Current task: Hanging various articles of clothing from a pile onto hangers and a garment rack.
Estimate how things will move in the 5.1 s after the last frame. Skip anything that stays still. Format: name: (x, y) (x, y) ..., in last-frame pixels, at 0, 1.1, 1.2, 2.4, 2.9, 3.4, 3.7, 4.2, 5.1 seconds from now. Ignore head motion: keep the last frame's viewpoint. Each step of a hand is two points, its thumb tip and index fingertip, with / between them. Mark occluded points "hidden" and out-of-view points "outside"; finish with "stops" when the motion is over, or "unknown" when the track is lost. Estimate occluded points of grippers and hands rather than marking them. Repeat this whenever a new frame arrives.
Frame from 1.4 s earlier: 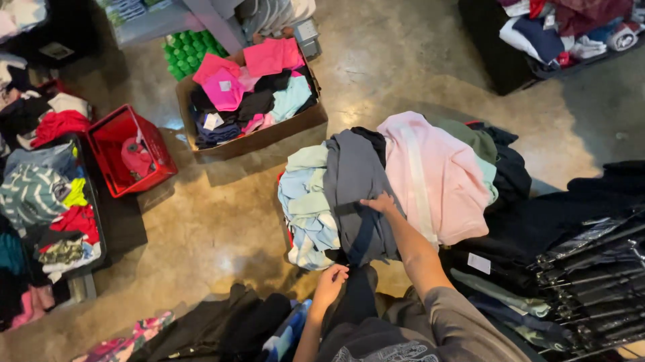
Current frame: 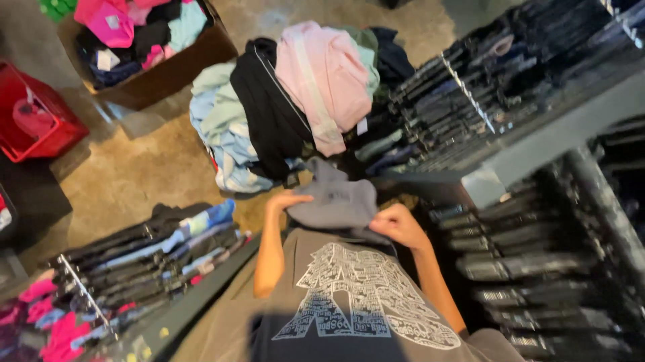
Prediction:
gray hoodie: (335, 201) (397, 282) (409, 288) outside outside outside outside outside outside
left hand: (311, 200)/(312, 193) (356, 202)/(368, 228) (364, 212)/(363, 233) (508, 280)/(519, 284) (555, 283)/(574, 288) (621, 296)/outside (642, 309)/outside outside outside
right hand: (370, 235)/(393, 231) (428, 282)/(425, 258) (432, 286)/(428, 266) outside/(556, 349) (546, 354)/(540, 332) (566, 351)/(552, 324) outside outside outside/(570, 361)

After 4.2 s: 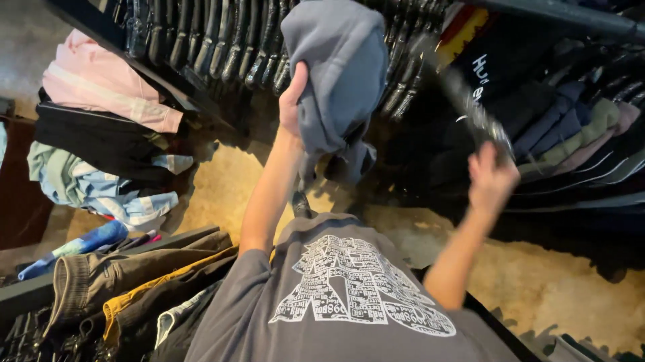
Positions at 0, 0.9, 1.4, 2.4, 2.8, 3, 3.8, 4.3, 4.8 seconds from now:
gray hoodie: (336, 80) (398, 175) (324, 138) (316, 136) (343, 130) (355, 130) (285, 120) (309, 143) (395, 167)
black clothes hanger: (466, 101) hidden hidden (433, 148) (412, 139) (402, 134) (338, 106) (378, 135) (421, 166)
left hand: (295, 62)/(335, 51) (463, 230)/(478, 209) (254, 122)/(212, 47) (234, 68)/(166, 50) (334, 123)/(311, 104) (334, 120)/(326, 101) (226, 65)/(205, 69) (260, 122)/(238, 109) (375, 134)/(358, 123)
right hand: (487, 144)/(483, 159) (357, 181)/(362, 155) (348, 183)/(346, 161) (357, 162)/(353, 143) (358, 156)/(353, 138) (347, 140)/(342, 121) (359, 159)/(356, 137) (407, 179)/(414, 170) (408, 179)/(397, 160)

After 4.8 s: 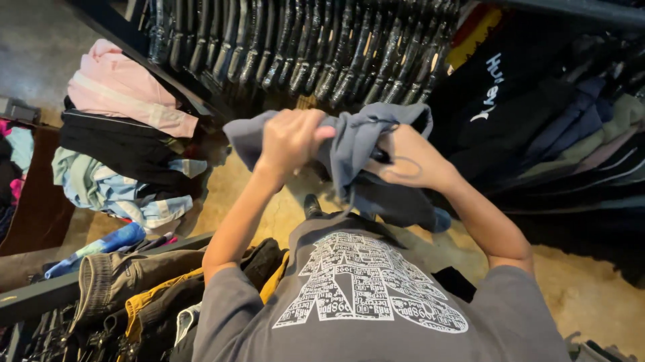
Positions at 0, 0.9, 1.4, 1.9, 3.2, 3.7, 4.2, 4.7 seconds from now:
gray hoodie: (353, 156) (398, 149) (415, 150) (394, 75) (413, 93) (404, 92) (425, 86) (420, 90)
black clothes hanger: (373, 151) (434, 129) (445, 99) (444, 13) (440, 35) stops
left hand: (333, 127)/(318, 119) (358, 78)/(364, 73) (360, 103)/(360, 83) (391, 163)/(387, 134) (394, 113)/(388, 111) (400, 99)/(394, 99) (393, 116)/(389, 115) (392, 127)/(394, 118)
right hand: (361, 164)/(351, 148) (428, 156)/(443, 162) (437, 122)/(439, 144) (444, 25)/(436, 44) (419, 124)/(422, 124) (412, 101)/(433, 97) (449, 45)/(477, 42) (406, 130)/(404, 137)

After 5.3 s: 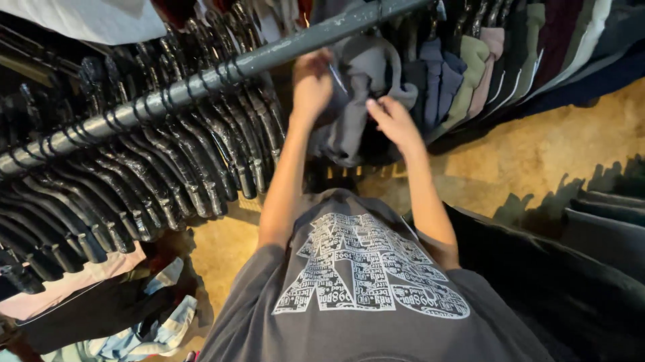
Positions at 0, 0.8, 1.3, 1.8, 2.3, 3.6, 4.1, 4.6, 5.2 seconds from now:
gray hoodie: (358, 90) (378, 101) (390, 97) (369, 104) (338, 107) (330, 133) (344, 137) (339, 127) (351, 123)
black clothes hanger: (356, 52) (363, 38) (383, 43) (361, 52) (343, 83) stops
left hand: (322, 64)/(328, 56) (316, 3)/outside outside (297, 17)/(273, 3) (364, 151)/(343, 130) (353, 8)/(358, 1) (324, 30)/(322, 31) (332, 33)/(324, 25) (304, 28)/(285, 35)
right hand: (374, 103)/(374, 109) (414, 142)/(410, 138) (408, 121)/(433, 113) (383, 141)/(407, 136) (358, 148)/(355, 133) (347, 136)/(361, 109) (372, 119)/(374, 119) (361, 141)/(357, 136) (365, 137)/(376, 131)

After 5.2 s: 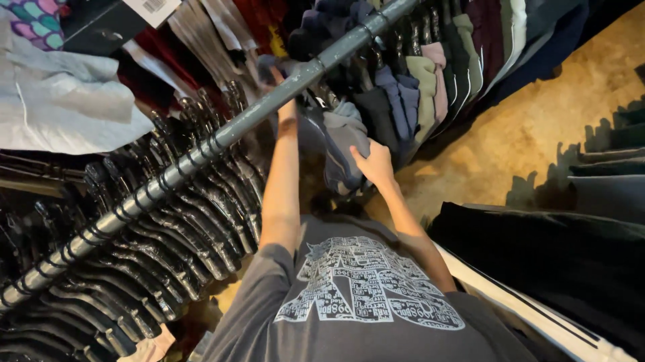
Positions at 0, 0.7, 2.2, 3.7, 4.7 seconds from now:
gray hoodie: (335, 139) (315, 122) (348, 109) hidden hidden
left hand: (276, 69)/(261, 79) (359, 138)/(330, 122) (301, 281)/(299, 274) outside outside
right hand: (349, 147)/(359, 140) (364, 107)/(375, 87) (315, 218)/(314, 206) outside outside

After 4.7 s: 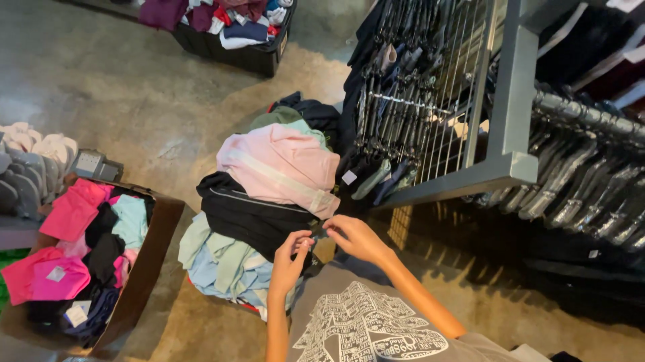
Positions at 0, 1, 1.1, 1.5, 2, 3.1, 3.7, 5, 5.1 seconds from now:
pink garment with white stripe: (280, 166) (280, 166) (280, 166) (280, 166) (280, 166) (295, 161) (296, 147) (268, 144) (262, 162)
left hand: (307, 241)/(309, 233) (292, 197)/(294, 192) (293, 198)/(295, 193) (293, 197)/(295, 193) (297, 209)/(297, 206) (304, 238)/(305, 239) (308, 231)/(311, 230) (279, 235)/(286, 235) (264, 211)/(271, 212)
right hand: (330, 232)/(328, 226) (317, 180)/(315, 175) (317, 181)/(315, 176) (314, 185)/(312, 181) (321, 190)/(323, 187) (296, 204)/(296, 197) (291, 216)/(286, 200) (280, 183)/(287, 180) (291, 197)/(296, 194)

